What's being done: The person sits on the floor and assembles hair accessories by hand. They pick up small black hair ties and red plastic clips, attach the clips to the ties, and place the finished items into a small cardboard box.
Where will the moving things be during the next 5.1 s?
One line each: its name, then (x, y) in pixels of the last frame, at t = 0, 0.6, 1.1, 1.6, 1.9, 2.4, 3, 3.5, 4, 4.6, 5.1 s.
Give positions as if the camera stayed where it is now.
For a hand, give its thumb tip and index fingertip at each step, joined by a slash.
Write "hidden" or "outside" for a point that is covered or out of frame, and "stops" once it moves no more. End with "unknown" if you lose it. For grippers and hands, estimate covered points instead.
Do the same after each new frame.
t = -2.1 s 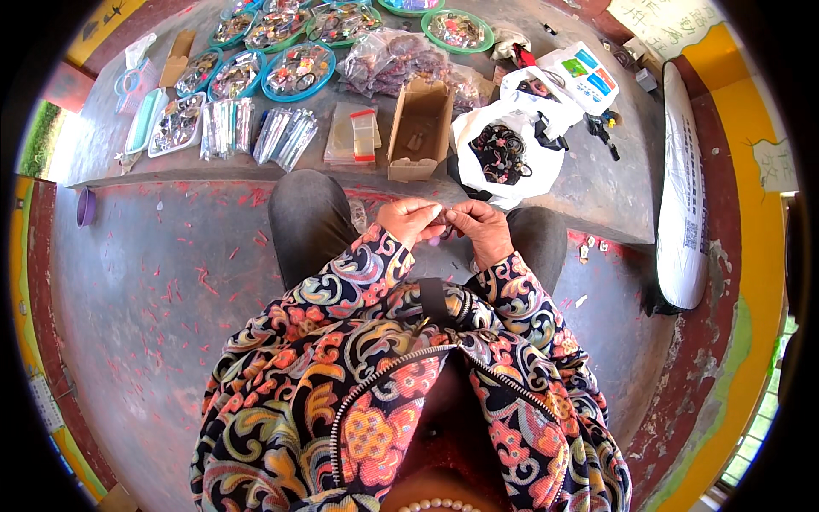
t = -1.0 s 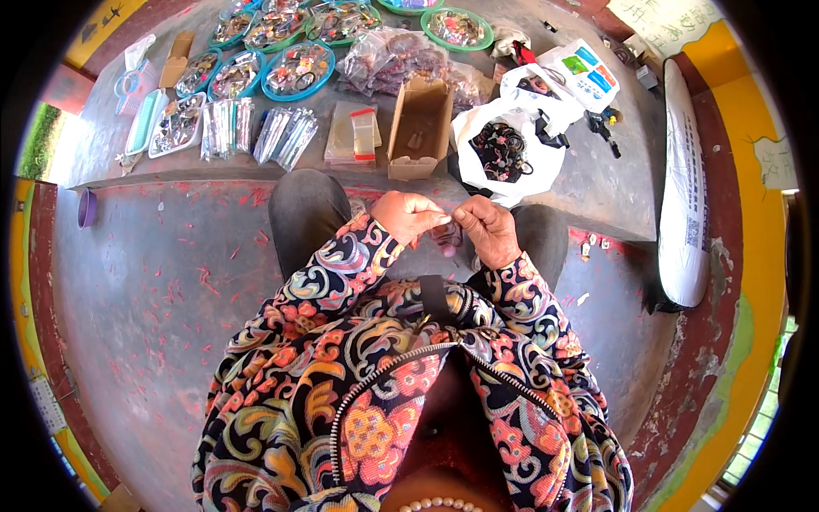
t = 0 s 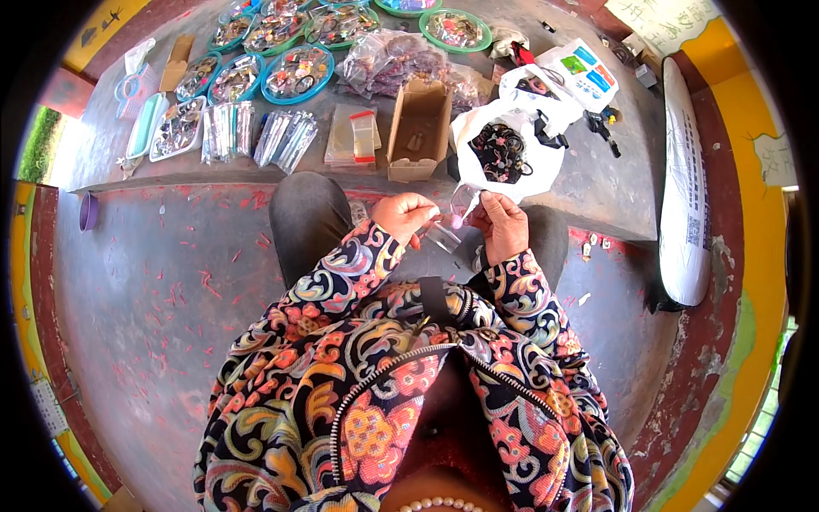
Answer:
thin bundle of clear bags with red strips: (363, 141) (363, 141) (363, 141) (363, 141) (363, 141) (363, 141) (363, 133) (431, 164) (451, 210) (439, 213) (440, 214)
left hand: (434, 205)/(436, 210) (433, 221)/(433, 227) (426, 213)/(427, 218) (391, 144)/(391, 147) (344, 147)/(348, 151) (367, 162)/(353, 169) (362, 152)/(354, 154) (420, 189)/(415, 182) (441, 232)/(438, 223) (445, 224)/(449, 220) (447, 226)/(450, 222)
right hand: (489, 196)/(483, 198) (480, 201)/(474, 204) (488, 194)/(477, 195) (492, 200)/(478, 203) (483, 204)/(471, 211) (465, 217)/(454, 224) (462, 219)/(451, 228) (479, 192)/(464, 197) (470, 201)/(468, 212) (455, 212)/(459, 213) (456, 215)/(455, 212)

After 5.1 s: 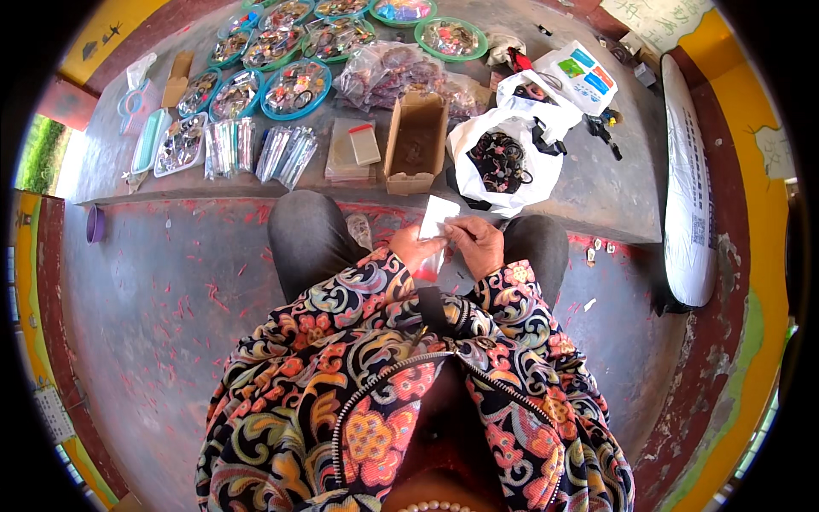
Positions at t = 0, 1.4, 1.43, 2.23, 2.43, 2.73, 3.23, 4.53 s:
thin bundle of clear bags with red strips: (436, 230) (362, 146) (363, 146) stops
left hand: (444, 241)/(446, 237) (355, 163)/(352, 165) (353, 161)/(350, 163) outside outside (473, 305)/(497, 291) (399, 344)/(398, 332) (420, 336)/(426, 313)
right hand: (452, 231)/(450, 228) (478, 216)/(476, 224) (478, 215)/(476, 224) (473, 216)/(473, 223) (472, 216)/(471, 222) (474, 215)/(472, 219) (474, 211)/(473, 220) (436, 283)/(440, 274)

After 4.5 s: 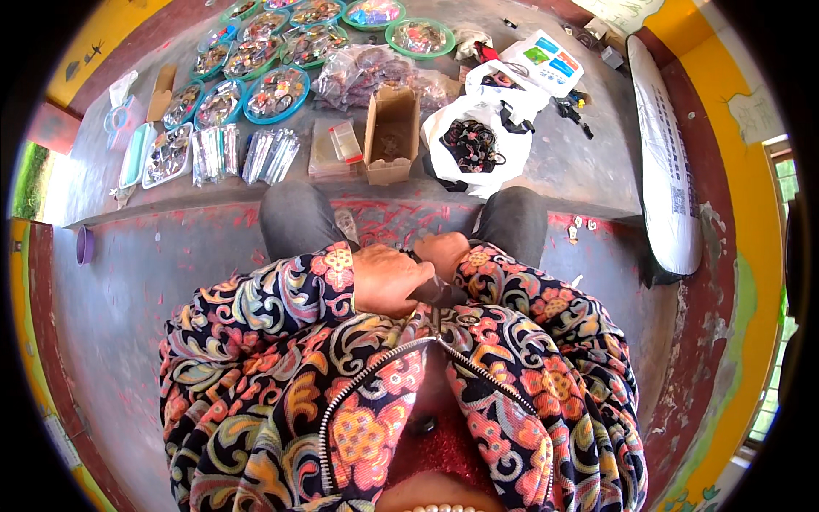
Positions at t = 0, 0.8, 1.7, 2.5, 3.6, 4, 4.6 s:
left hand: (411, 302)/(415, 279) (396, 291)/(404, 287) (405, 296)/(405, 288) (405, 289)/(398, 284) (345, 286)/(346, 301) (337, 308)/(338, 296) (364, 308)/(375, 300)
right hand: (422, 261)/(425, 253) (427, 265)/(433, 256) (488, 334)/(479, 322) (462, 303)/(449, 292) (435, 298)/(431, 291) (424, 298)/(428, 291) (472, 309)/(470, 305)

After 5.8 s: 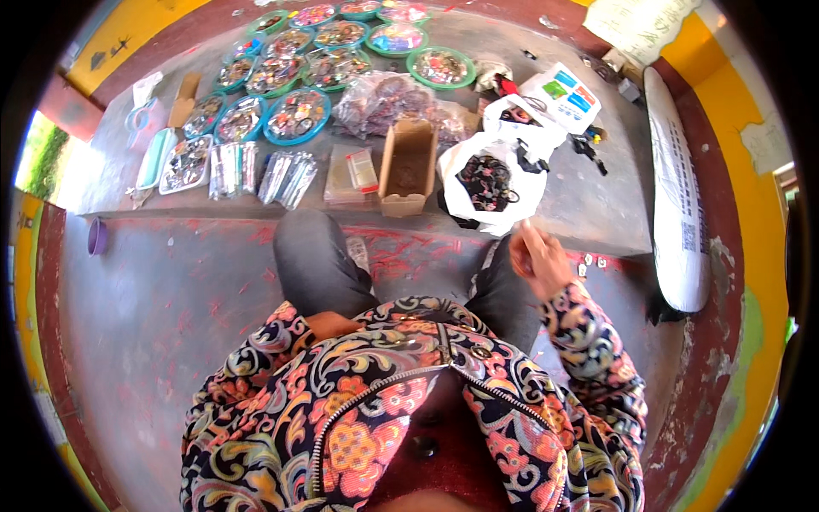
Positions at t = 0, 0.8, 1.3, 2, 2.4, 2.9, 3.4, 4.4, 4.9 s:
single clear bag with red strip: hidden (462, 225) (433, 247) (422, 244) (425, 248) (424, 250) (424, 250) (418, 252) (413, 255)
left hand: (356, 339)/(361, 333) (429, 255)/(435, 266) (409, 244)/(415, 262) (412, 251)/(413, 255) (413, 254)/(415, 257) (412, 256)/(417, 256) (420, 261)/(424, 256) (410, 256)/(411, 259) (412, 254)/(407, 257)
right hand: (524, 229)/(517, 255) (496, 200)/(472, 199) (441, 253)/(433, 236) (430, 259)/(423, 263) (429, 266)/(425, 268) (428, 267)/(429, 268) (426, 269)/(433, 271) (421, 270)/(418, 269) (420, 270)/(420, 272)

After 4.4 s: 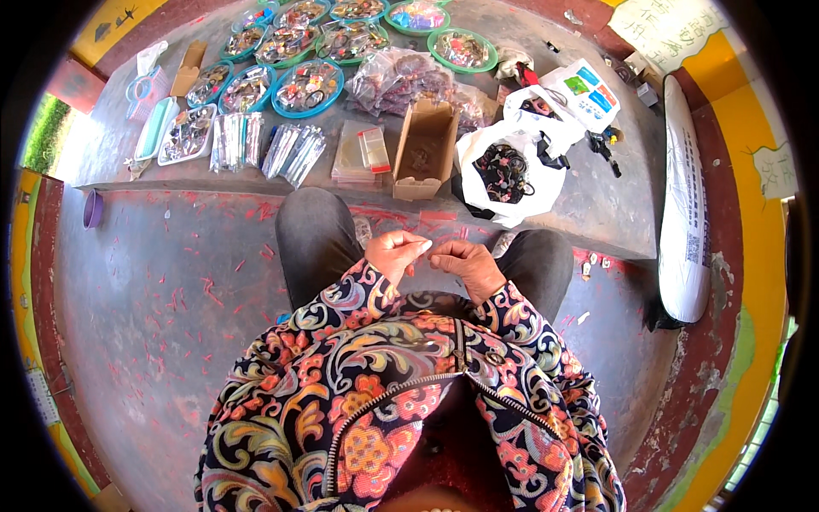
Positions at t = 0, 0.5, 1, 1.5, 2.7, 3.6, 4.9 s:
single clear bag with red strip: (434, 241) (428, 244) (429, 238) (433, 240) (440, 260) (456, 244) (439, 250)
left hand: (424, 244)/(425, 247) (428, 242)/(422, 245) (424, 242)/(422, 246) (426, 245)/(430, 245) (431, 264)/(434, 249) (438, 254)/(444, 255) (436, 260)/(442, 251)
right hand: (435, 260)/(433, 258) (434, 260)/(434, 261) (440, 257)/(439, 255) (441, 260)/(445, 258) (450, 244)/(444, 246) (468, 242)/(476, 228) (450, 259)/(448, 253)

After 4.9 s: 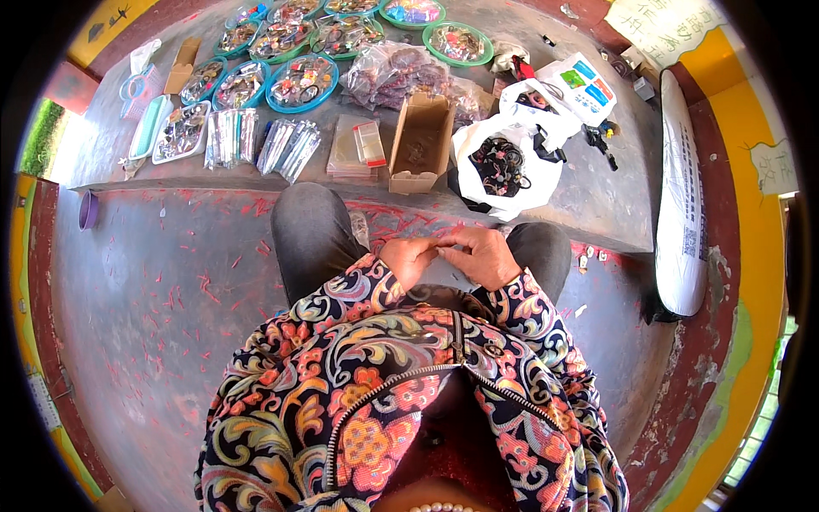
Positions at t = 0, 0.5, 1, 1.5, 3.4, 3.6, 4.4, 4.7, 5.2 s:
single clear bag with red strip: (438, 244) (439, 249) (440, 245) (435, 242) (417, 225) (418, 228) (417, 227) (416, 228) (422, 240)
black hair tie with pink charm: hidden hidden hidden hidden hidden hidden (512, 172) (479, 188) (439, 213)
left hand: (435, 255)/(441, 245) (436, 263)/(442, 246) (427, 259)/(430, 233) (428, 252)/(436, 230) (407, 229)/(415, 226) (411, 232)/(418, 229) (410, 229)/(417, 226) (410, 226)/(420, 228) (419, 230)/(426, 236)
right hand: (449, 253)/(447, 247) (446, 254)/(447, 254) (447, 254)/(441, 250) (449, 255)/(439, 248) (526, 172)/(521, 165) (524, 182)/(519, 177) (520, 169)/(515, 167) (493, 185)/(487, 182) (458, 216)/(453, 211)

